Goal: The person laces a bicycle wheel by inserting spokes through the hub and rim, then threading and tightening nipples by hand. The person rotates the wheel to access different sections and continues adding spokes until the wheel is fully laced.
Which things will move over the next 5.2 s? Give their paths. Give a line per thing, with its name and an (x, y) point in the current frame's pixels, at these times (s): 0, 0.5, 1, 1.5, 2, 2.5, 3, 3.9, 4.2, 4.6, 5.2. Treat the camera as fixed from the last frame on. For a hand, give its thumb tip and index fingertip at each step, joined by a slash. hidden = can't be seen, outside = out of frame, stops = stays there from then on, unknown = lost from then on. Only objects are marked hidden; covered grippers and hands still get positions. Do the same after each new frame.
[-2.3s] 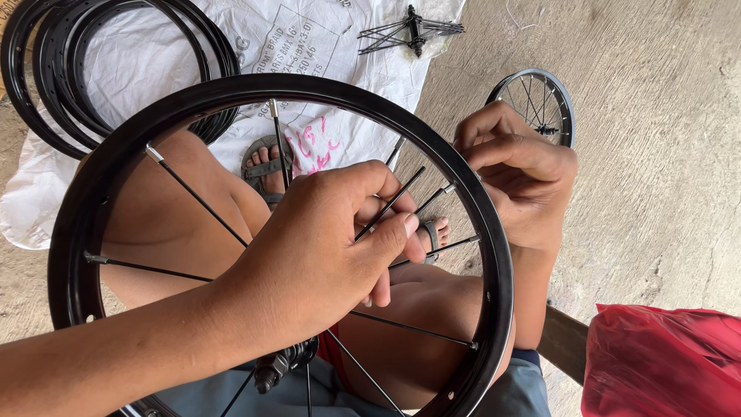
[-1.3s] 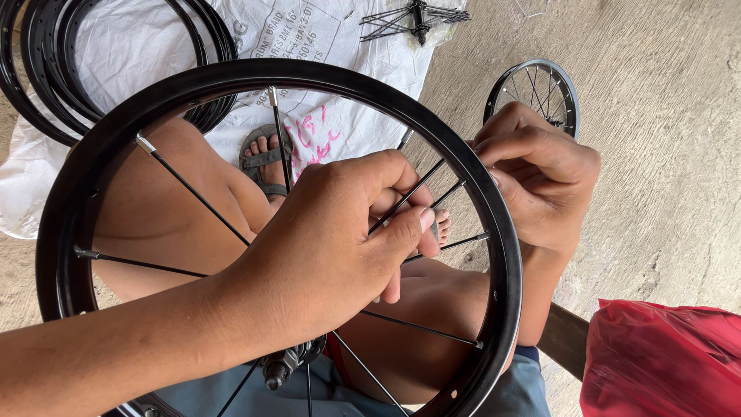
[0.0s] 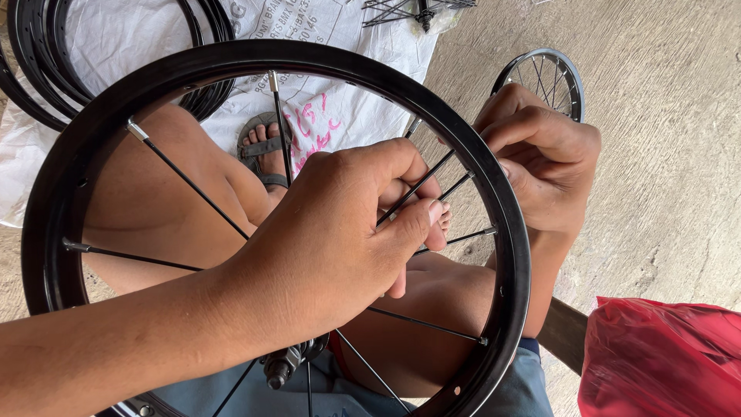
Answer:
partly laced black bicycle wheel: (276, 284) (275, 282) (276, 280) (274, 279) (272, 277) (270, 275) (267, 274) (262, 204) (225, 207) (145, 184) (107, 135)
left hand: (444, 213)/(433, 227) (444, 208)/(432, 225) (441, 208)/(431, 223) (440, 206)/(430, 223) (439, 207)/(428, 224) (445, 211)/(432, 224) (442, 213)/(432, 228) (340, 191)/(341, 191) (267, 207)/(276, 210) (107, 171)/(126, 169) (100, 141)/(120, 138)
right hand: (485, 167)/(481, 146) (494, 171)/(481, 143) (493, 170)/(486, 142) (483, 163)/(481, 139) (490, 166)/(488, 145) (502, 172)/(498, 149) (503, 170)/(502, 152) (457, 33)/(447, 40) (406, 43)/(409, 35) outside outside

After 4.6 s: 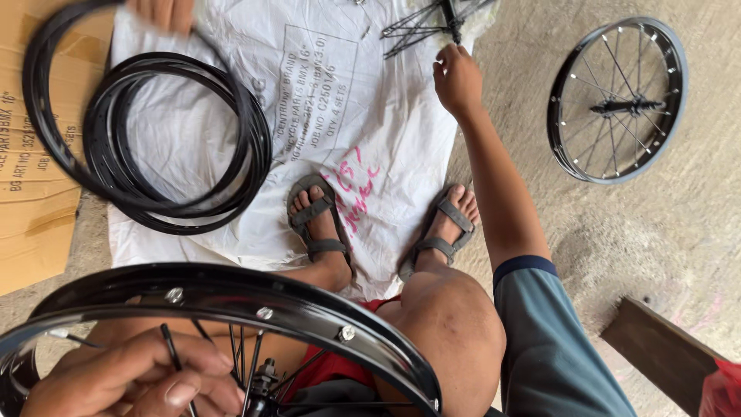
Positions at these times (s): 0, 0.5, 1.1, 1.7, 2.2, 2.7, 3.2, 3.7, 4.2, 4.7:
partly laced black bicycle wheel: (220, 376) (181, 359) outside outside outside outside outside outside outside outside
silver spoke nipple: hidden hidden hidden hidden hidden hidden (293, 367) (306, 348) (298, 363) (310, 346)
left hand: (189, 382)/(203, 365) (177, 369)/(191, 355) outside/(283, 416) outside outside outside outside outside outside outside
right hand: (424, 43)/(427, 37) (331, 24)/(338, 24) (292, 251)/(274, 235) (282, 397)/(271, 388) (308, 372)/(285, 361) (301, 343)/(285, 340) (293, 350)/(279, 342) (318, 321)/(285, 336) (294, 367)/(278, 327) (313, 335)/(299, 321)

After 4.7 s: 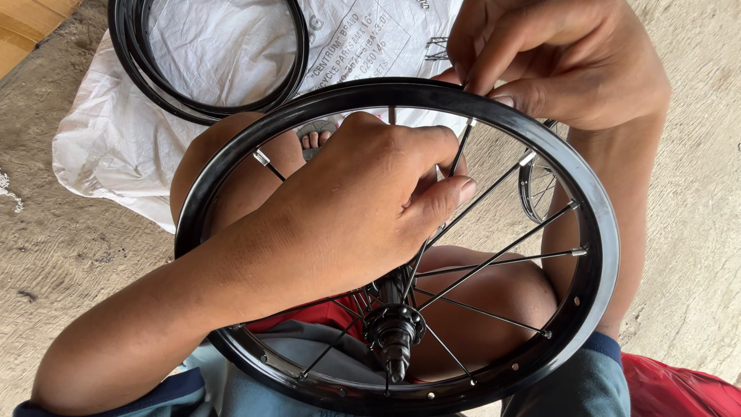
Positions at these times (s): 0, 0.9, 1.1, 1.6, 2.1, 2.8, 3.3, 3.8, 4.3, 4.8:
partly laced black bicycle wheel: (396, 251) (399, 246) (398, 245) (398, 245) (390, 248) (382, 254) (398, 258) (406, 256) (399, 263) (409, 264)
silver spoke nipple: (470, 122) (471, 125) (469, 127) (464, 125) (448, 124) (441, 121) (452, 117) (463, 113) (471, 106) (426, 110)
left hand: (471, 191)/(437, 199) (472, 193)/(437, 210) (470, 194)/(436, 207) (460, 193)/(428, 203) (393, 188)/(396, 184) (397, 187)/(394, 188) (431, 186)/(413, 197) (463, 177)/(446, 190) (477, 166)/(438, 188) (391, 296)/(402, 281)
right hand: (491, 102)/(481, 90) (497, 99)/(479, 93) (490, 102)/(481, 92) (480, 114)/(468, 97) (468, 120)/(455, 101) (454, 115)/(444, 103) (470, 106)/(452, 93) (490, 110)/(475, 93) (449, 370)/(458, 327) (428, 351)/(438, 325)

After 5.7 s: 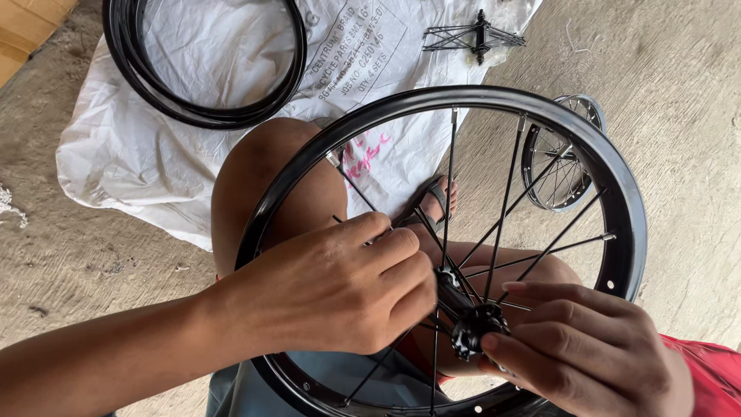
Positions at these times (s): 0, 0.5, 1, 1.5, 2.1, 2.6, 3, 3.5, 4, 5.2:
partly laced black bicycle wheel: (441, 266) (440, 267) (437, 264) (452, 277) (466, 304) (515, 268) (534, 270) (538, 240) (540, 231) (522, 275)
silver spoke nipple: (454, 116) (453, 113) (447, 112) (477, 149) (514, 191) hidden hidden hidden hidden hidden
left hand: (402, 284)/(402, 270) (418, 255)/(387, 225) (412, 198)/(400, 169) (393, 169)/(412, 150) (438, 204)/(457, 189) (470, 158)/(486, 165) (407, 26)/(408, 30) (434, 5)/(436, 3) (446, 74)/(450, 64) (467, 151)/(472, 150)
right hand: (495, 380)/(491, 348) (497, 404)/(481, 334) (419, 254)/(432, 227) (440, 279)/(437, 244) (467, 301)/(466, 269) (497, 257)/(493, 241) (534, 262)/(534, 254) (538, 244)/(541, 228) (521, 220)/(530, 204) (491, 250)/(497, 228)

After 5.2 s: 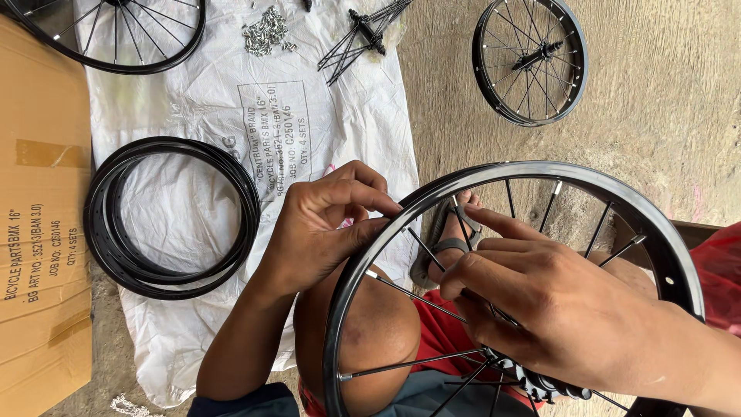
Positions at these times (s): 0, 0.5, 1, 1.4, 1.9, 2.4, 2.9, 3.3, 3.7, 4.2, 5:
partly laced black bicycle wheel: (513, 327) (510, 325) (507, 324) (507, 323) (507, 324) (504, 326) (502, 321) (502, 322) (492, 316) (499, 346) (508, 340)
silver spoke nipple: hidden hidden (401, 231) (402, 230) (402, 229) (401, 230) (400, 231) (398, 231) (401, 221) (404, 222) (437, 221)
left hand: (384, 226)/(394, 210) (384, 222)/(396, 210) (384, 225)/(396, 211) (381, 227)/(394, 210) (386, 231)/(398, 208) (386, 230)/(396, 210) (385, 234)/(397, 212) (385, 234)/(393, 214) (361, 215)/(373, 185) (505, 402)/(483, 375) (529, 372)/(517, 361)
right hand: (468, 312)/(455, 294) (461, 309)/(442, 288) (457, 313)/(446, 290) (458, 312)/(449, 297) (455, 313)/(446, 293) (455, 315)/(446, 296) (451, 311)/(425, 266) (453, 311)/(422, 266) (450, 305)/(450, 290) (474, 267)/(461, 251) (505, 287)/(486, 257)

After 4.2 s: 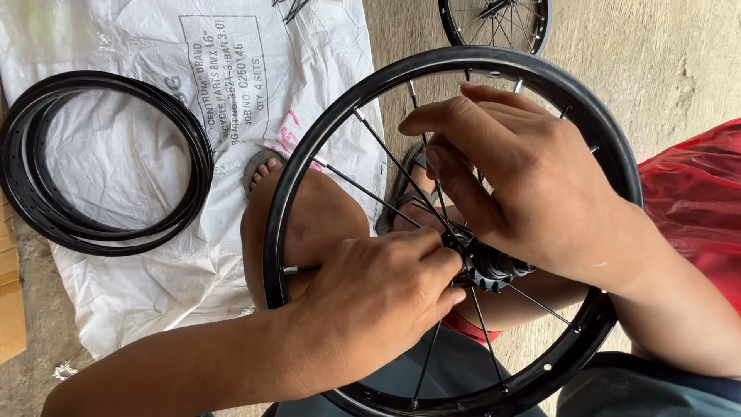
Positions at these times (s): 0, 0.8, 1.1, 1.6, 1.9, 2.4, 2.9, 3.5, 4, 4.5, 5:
partly laced black bicycle wheel: (454, 240) (463, 233) (466, 230) (468, 230) (453, 228) (459, 233) (459, 245) (465, 242) (473, 238) stops
silver spoke nipple: (358, 115) (393, 113) (413, 105) (437, 97) (417, 105) (398, 108) (424, 91) (414, 89) (420, 86) (421, 88) hidden
left hand: (460, 303)/(439, 281) (482, 268)/(471, 262) (495, 269)/(487, 256) (519, 296)/(488, 276) (455, 293)/(451, 257) (423, 226)/(409, 213) (382, 106)/(391, 75) (350, 125)/(347, 117) (355, 109)/(348, 117) (357, 127)/(347, 132) (341, 122)/(332, 133)
right hand: (429, 152)/(415, 129) (460, 174)/(441, 137) (473, 167)/(454, 131) (495, 153)/(479, 120) (478, 157)/(461, 124) (472, 165)/(459, 133) (423, 190)/(426, 171) (414, 200)/(420, 182) (417, 202)/(430, 186) (418, 203)/(423, 184) (418, 203)/(424, 184)

